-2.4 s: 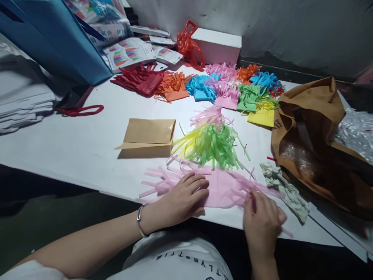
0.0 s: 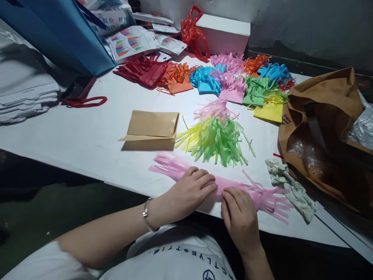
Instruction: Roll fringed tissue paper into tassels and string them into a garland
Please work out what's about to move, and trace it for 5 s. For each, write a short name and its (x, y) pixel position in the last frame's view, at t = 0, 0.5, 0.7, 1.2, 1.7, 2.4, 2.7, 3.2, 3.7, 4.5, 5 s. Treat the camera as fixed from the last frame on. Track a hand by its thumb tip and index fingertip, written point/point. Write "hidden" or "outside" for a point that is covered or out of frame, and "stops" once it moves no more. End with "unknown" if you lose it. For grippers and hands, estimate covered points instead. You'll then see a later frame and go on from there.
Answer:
pink fringed tissue sheet: (220, 187) (214, 185) (214, 185) (213, 187) (218, 191) (216, 191) (215, 192) (222, 194) (219, 188) (259, 235) (280, 246)
left hand: (208, 191)/(215, 188) (202, 180)/(199, 186) (203, 177)/(198, 183) (208, 186)/(211, 187) (204, 185)/(203, 189) (209, 187)/(210, 191) (210, 186)/(208, 190) (209, 184)/(208, 188) (214, 190)/(212, 192) (265, 237)/(262, 234) (295, 218)/(292, 224)
right hand: (226, 199)/(219, 193) (229, 190)/(229, 195) (230, 182)/(232, 190) (217, 191)/(213, 189) (234, 196)/(232, 197) (219, 192)/(217, 193) (222, 196)/(218, 196) (233, 195)/(232, 201) (224, 195)/(220, 196) (262, 236)/(267, 232) (294, 230)/(278, 230)

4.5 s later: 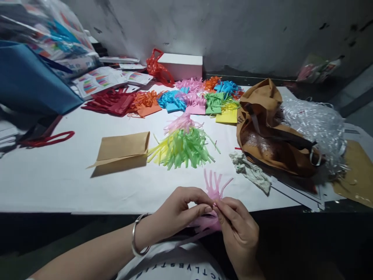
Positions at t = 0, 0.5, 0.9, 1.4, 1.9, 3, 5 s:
pink fringed tissue sheet: (212, 208) (224, 217) (239, 200) (232, 198) (233, 198) (207, 216) hidden
stack of blue fringed tissue: (173, 101) (173, 101) (173, 101) (173, 101) (173, 101) (173, 101) (164, 93)
left hand: (213, 207)/(216, 209) (239, 189)/(238, 194) (263, 175)/(258, 179) (261, 146)/(266, 147) (270, 149)/(270, 152) (198, 193)/(198, 202) (154, 80)/(154, 84)
right hand: (219, 211)/(213, 202) (243, 200)/(234, 205) (259, 189)/(251, 186) (255, 184)/(244, 185) (256, 183)/(246, 184) (202, 203)/(199, 215) unknown

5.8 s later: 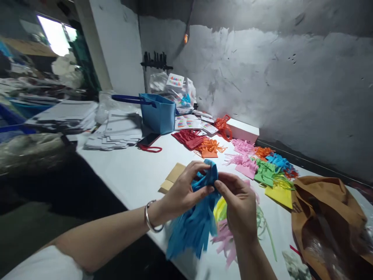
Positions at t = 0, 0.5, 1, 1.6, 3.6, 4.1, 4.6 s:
stack of blue fringed tissue: (197, 210) (185, 258) (181, 256) (182, 254) (192, 148) (233, 141) (230, 153)
left hand: (213, 186)/(213, 170) (206, 221)/(201, 207) (199, 219)/(198, 212) (196, 217)/(196, 211) (196, 122)/(195, 118) (229, 139)/(228, 137) (259, 197)/(267, 187)
right hand: (217, 181)/(217, 175) (209, 218)/(208, 216) (203, 220)/(207, 218) (206, 222)/(210, 216) unknown

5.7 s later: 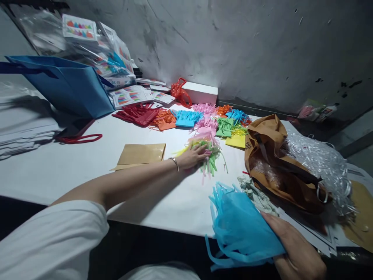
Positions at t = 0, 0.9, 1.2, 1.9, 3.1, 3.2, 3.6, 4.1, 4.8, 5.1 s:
pink fringed tissue sheet: (204, 159) (190, 150) stops
blue fringed tissue sheet: (242, 227) (220, 205) (266, 199) (196, 194) (194, 197) (193, 197) (199, 200) (195, 194) (188, 190) (193, 195)
pile of green, yellow and pink tassels: (203, 149) (197, 142) stops
left hand: (203, 159)/(210, 155) (221, 212)/(238, 225) (232, 227)/(234, 232) (189, 227)/(197, 207) (186, 206)/(191, 208) (187, 204)/(191, 208) (186, 204)/(190, 208) (185, 192)/(183, 197) (176, 178)/(178, 176) (188, 199)/(192, 198)
right hand: (275, 236)/(261, 214) (245, 194)/(231, 182) (300, 199)/(294, 184) (198, 220)/(197, 208) (203, 213)/(199, 206) (195, 214)/(196, 201) (240, 200)/(247, 191) (206, 195)/(204, 195) (200, 198)/(195, 199) (195, 202)/(192, 197)

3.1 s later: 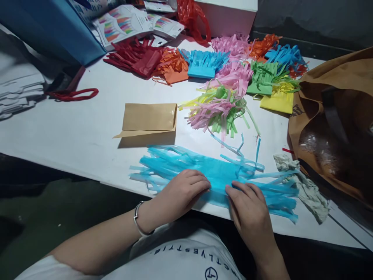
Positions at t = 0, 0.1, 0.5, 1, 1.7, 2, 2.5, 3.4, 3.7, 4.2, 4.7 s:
blue fringed tissue sheet: (216, 177) (216, 178) (222, 181) (217, 173) (208, 168) (215, 175) (214, 175) (212, 180) (216, 180) (213, 177) (216, 182)
left hand: (207, 189)/(213, 191) (209, 188)/(212, 190) (206, 186)/(211, 190) (204, 171)/(202, 174) (192, 153)/(194, 149) (209, 180)/(213, 178) (203, 169)/(197, 173) (204, 178)/(206, 182) (199, 176)/(204, 179) (203, 175)/(206, 177) (208, 178)/(206, 180)
right hand: (228, 199)/(223, 190) (219, 199)/(219, 183) (281, 190)/(292, 179) (231, 177)/(228, 175) (224, 180)/(217, 178) (218, 185)/(214, 178) (227, 175)/(228, 180) (224, 185)/(217, 182) (230, 187)/(228, 187) (220, 182)/(216, 183) (228, 186)/(224, 186)

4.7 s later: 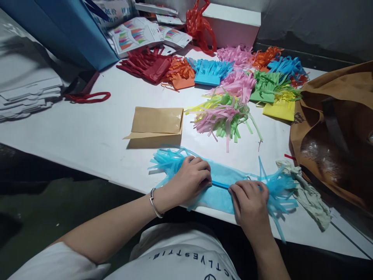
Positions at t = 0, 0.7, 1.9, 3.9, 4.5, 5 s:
blue fringed tissue sheet: (220, 185) (225, 185) hidden hidden (290, 260) (277, 264)
left hand: (212, 181)/(209, 182) (217, 183)/(211, 188) (241, 198)/(239, 194) outside/(358, 194) (307, 235)/(290, 225) (284, 242)/(273, 232)

